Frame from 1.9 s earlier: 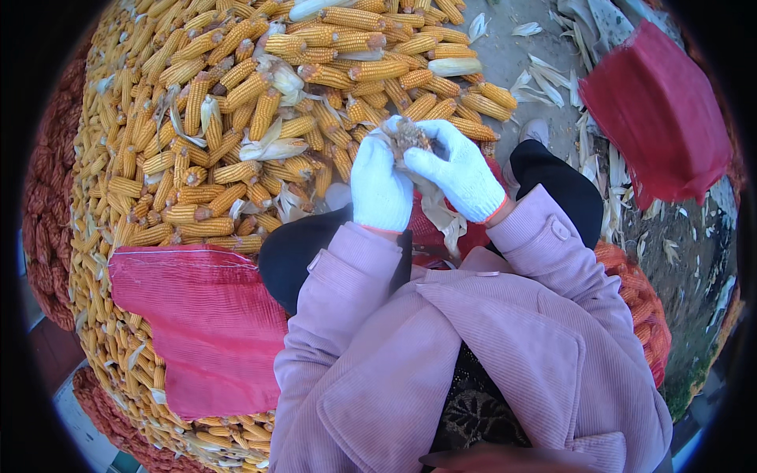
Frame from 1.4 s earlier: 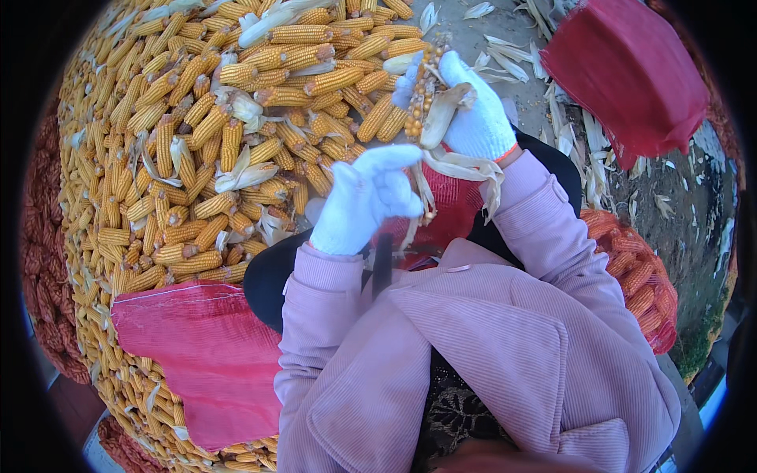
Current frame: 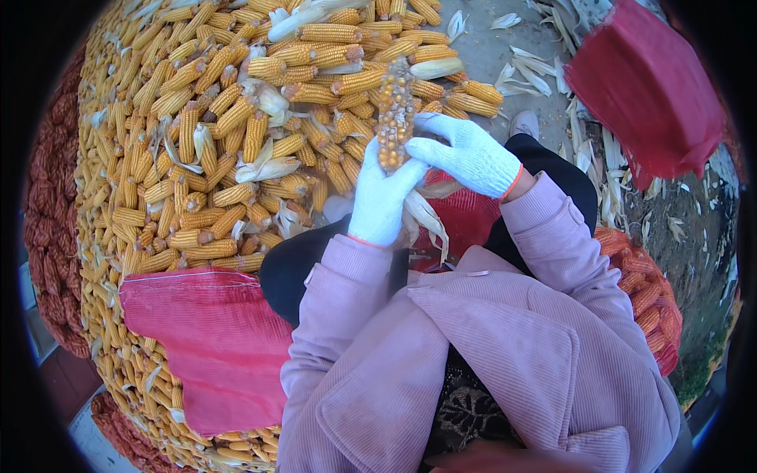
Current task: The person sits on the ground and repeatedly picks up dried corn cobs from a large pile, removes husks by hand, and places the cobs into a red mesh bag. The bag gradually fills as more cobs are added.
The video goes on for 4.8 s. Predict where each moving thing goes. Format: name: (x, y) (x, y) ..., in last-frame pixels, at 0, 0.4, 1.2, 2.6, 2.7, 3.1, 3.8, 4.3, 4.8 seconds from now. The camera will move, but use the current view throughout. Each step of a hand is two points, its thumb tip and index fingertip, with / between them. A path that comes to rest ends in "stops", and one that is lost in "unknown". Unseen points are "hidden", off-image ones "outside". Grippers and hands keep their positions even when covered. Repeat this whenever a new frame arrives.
corn cob with sparse kernels: (395, 115) (350, 111) (431, 147) (497, 178) (482, 183) (441, 202) (496, 177) (488, 219) hidden
dried corn husk: (423, 215) (419, 204) hidden (404, 241) (396, 254) (365, 298) (369, 280) (376, 272) (381, 233)
red mesh bag with rolled rim: (459, 219) (459, 219) (459, 219) (464, 193) (454, 198) (410, 214) (433, 197) (429, 198) (401, 185)
left hand: (414, 156)/(402, 132) (393, 144)/(380, 136) (475, 230)/(470, 216) (410, 174)/(409, 170) (397, 179)/(398, 175) (339, 216)/(349, 203) (344, 198)/(361, 187) (346, 186)/(369, 175) (326, 177)/(354, 172)
right hand: (418, 142)/(414, 124) (422, 137)/(422, 119) (425, 133)/(415, 135) (502, 202)/(486, 170) (491, 207)/(473, 174) (447, 213)/(437, 185) (504, 194)/(499, 172) (506, 235)/(472, 191) (426, 254)/(414, 193)

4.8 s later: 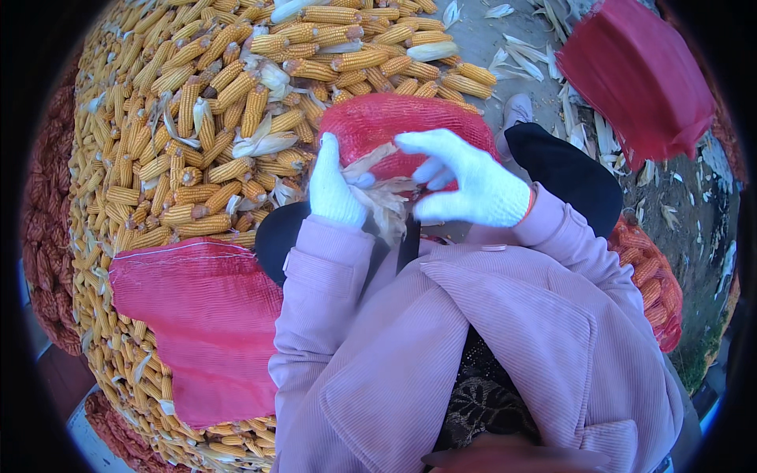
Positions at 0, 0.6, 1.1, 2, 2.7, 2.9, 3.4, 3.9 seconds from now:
dried corn husk: (381, 192) (607, 106) hidden hidden hidden hidden hidden hidden
red mesh bag with rolled rim: (402, 136) (420, 148) (424, 169) (450, 154) (436, 160) (451, 170) (454, 152) (450, 180)
left hand: (327, 134)/(354, 133) (379, 147)/(377, 137) (359, 151)/(375, 137) (432, 250)/(436, 227) (410, 183)/(402, 173) (432, 209)/(442, 205) (445, 210)/(432, 204) (419, 233)/(409, 241)
right hand: (427, 207)/(414, 148) (626, 132)/(630, 110) (482, 160)/(494, 102) (444, 57)/(437, 55) (423, 87)/(425, 90) (451, 126)/(448, 129) (429, 59)/(415, 43) (414, 107)/(387, 103)

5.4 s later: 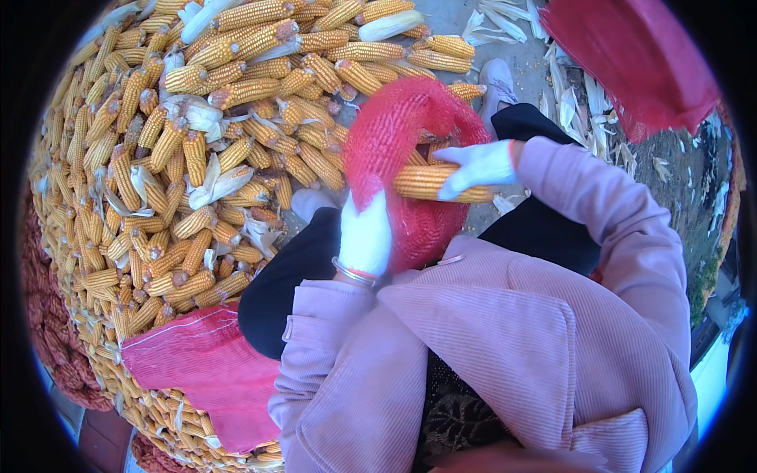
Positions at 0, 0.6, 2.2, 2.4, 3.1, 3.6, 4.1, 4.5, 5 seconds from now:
red mesh bag with rolled rim: (414, 166) (420, 161) (403, 159) (405, 162) (398, 168) (401, 171) (420, 163) (414, 162) (406, 168)
yellow corn cobs: hidden (418, 72) (368, 72) (373, 72) (386, 37) (408, 179) hidden hidden hidden
yellow corn cobs: (465, 91) (465, 91) (465, 91) (465, 91) (465, 91) (465, 91) (465, 91) (441, 99) (445, 62)
left hand: (376, 190)/(380, 181) (377, 197)/(377, 205) (368, 194)/(368, 210) (369, 197)/(367, 216) (353, 186)/(365, 183) (347, 184)/(348, 172) (386, 203)/(387, 204) (374, 191)/(373, 196) (351, 180)/(359, 173)
right hand: (446, 190)/(440, 163) (450, 71)/(435, 45) (380, 75)/(388, 56) (394, 95)/(402, 72) (409, 65)/(406, 30) (417, 181)/(416, 162) (450, 99)/(448, 96) (435, 118)/(455, 114) (439, 107)/(439, 71)

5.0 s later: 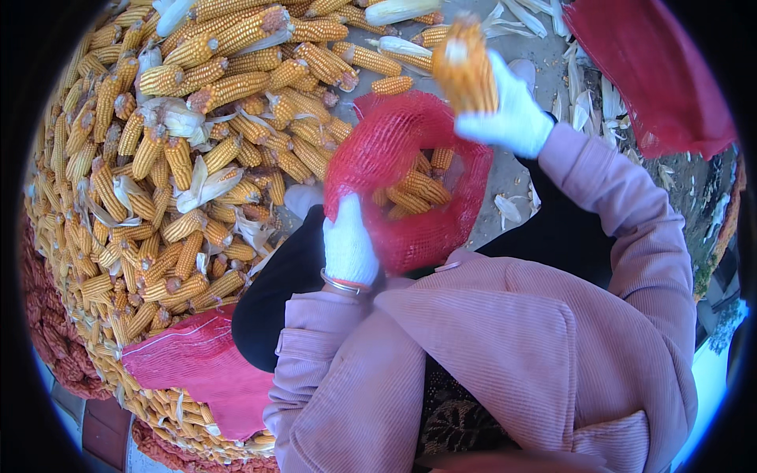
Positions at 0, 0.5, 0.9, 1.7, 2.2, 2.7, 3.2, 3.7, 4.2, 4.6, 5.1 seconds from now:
red mesh bag with rolled rim: (409, 181) (406, 178) (400, 168) (397, 176) (392, 182) (398, 168) (395, 181) (421, 204) (495, 367) (451, 203) (452, 207)
yellow corn cobs: (465, 67) (418, 178) (418, 178) (418, 178) (418, 178) (418, 178) (418, 178) (418, 178) hidden hidden hidden
yellow corn cobs: (369, 59) (369, 59) (369, 59) (435, 49) (381, 173) hidden hidden hidden hidden hidden hidden
large yellow corn cob: (407, 53) (407, 53) (407, 53) (407, 53) (407, 53) (405, 57) (456, 140) (486, 117) (612, 209) (511, 131) (536, 115)
broad pale corn husk: (402, 46) (402, 46) (402, 46) (402, 46) (402, 46) (403, 50) (437, 138) (471, 110) (600, 197) (496, 124) (517, 101)
left hand: (349, 194)/(358, 182) (359, 204)/(368, 202) (366, 209)/(370, 212) (345, 195)/(357, 188) (340, 206)/(348, 195) (355, 204)/(355, 207) (348, 192)/(365, 191) (365, 198)/(377, 187) (321, 300)/(337, 234) (361, 178)/(368, 176) (336, 185)/(346, 167)
right hand: (453, 121)/(454, 74) (418, 70)/(410, 61) (387, 88)/(380, 80) (446, 78)/(443, 63) (396, 206)/(383, 195) (415, 80)/(432, 64) (455, 157)/(451, 151) (478, 121)/(467, 120) (612, 232)/(573, 195) (506, 125)/(485, 113) (539, 120)/(507, 105)

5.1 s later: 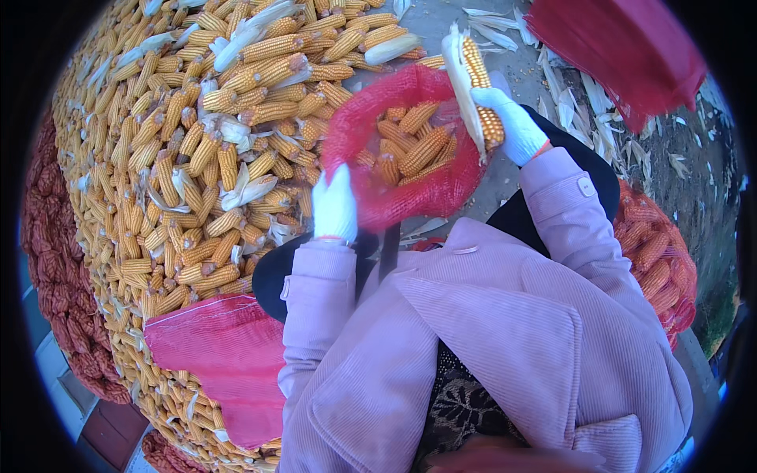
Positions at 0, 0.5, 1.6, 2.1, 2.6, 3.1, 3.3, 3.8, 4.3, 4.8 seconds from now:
large yellow corn cob: (478, 90) (460, 93) (338, 119) (331, 119) (359, 167) (310, 146) (352, 151) (372, 178) (397, 183) (387, 177)
broad pale corn husk: (461, 85) (444, 93) (317, 67) (371, 109) (411, 136) (240, 75) (296, 52) (344, 48) (341, 48) (334, 34)
left hand: (340, 166)/(350, 159) (348, 155)/(343, 148) (306, 112)/(328, 96) (299, 106)/(329, 88) (389, 174)/(379, 112) (261, 115)/(312, 87) (313, 104)/(353, 91) (366, 116)/(392, 113) (390, 119)/(421, 129) (429, 157)/(422, 129)
right hand: (476, 90)/(460, 93) (452, 100)/(452, 99) (361, 98)/(363, 97) (370, 77)/(360, 85) outside/(413, 19) (357, 151)/(338, 127) (352, 106)/(339, 96) (369, 74)/(341, 81) (362, 86)/(357, 92) (359, 59)/(353, 76)

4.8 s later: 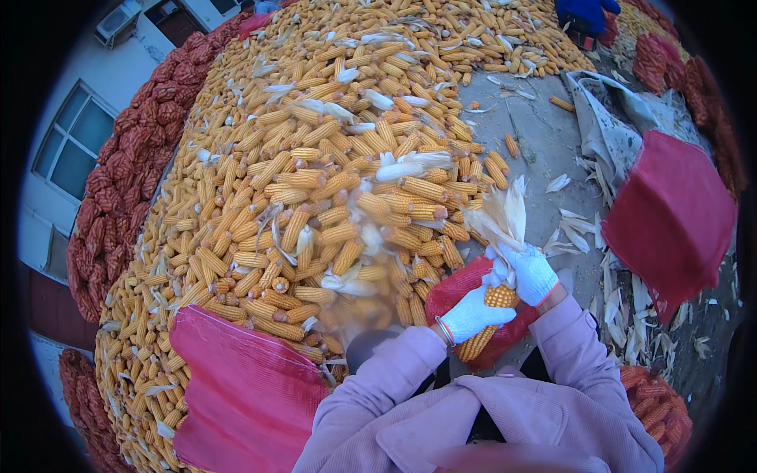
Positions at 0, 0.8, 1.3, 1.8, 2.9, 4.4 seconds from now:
large yellow corn cob: (486, 322) (508, 338) (434, 275) (506, 303) hidden hidden
broad pale corn husk: (500, 221) (501, 242) hidden hidden hidden hidden
corn cob with trailing husk strips: (529, 251) (529, 251) (529, 251) (529, 251) (521, 253) (435, 255)
left hand: (512, 320)/(511, 300) (494, 359)/(509, 336) (416, 249)/(425, 246) (446, 280)/(435, 278) (462, 324)/(443, 285) (471, 282)/(468, 263)
right hand: (501, 240)/(492, 249) (517, 255)/(509, 273) (663, 322)/(679, 308) (510, 327)/(517, 290) (537, 255)/(536, 252) (489, 262)/(479, 251)

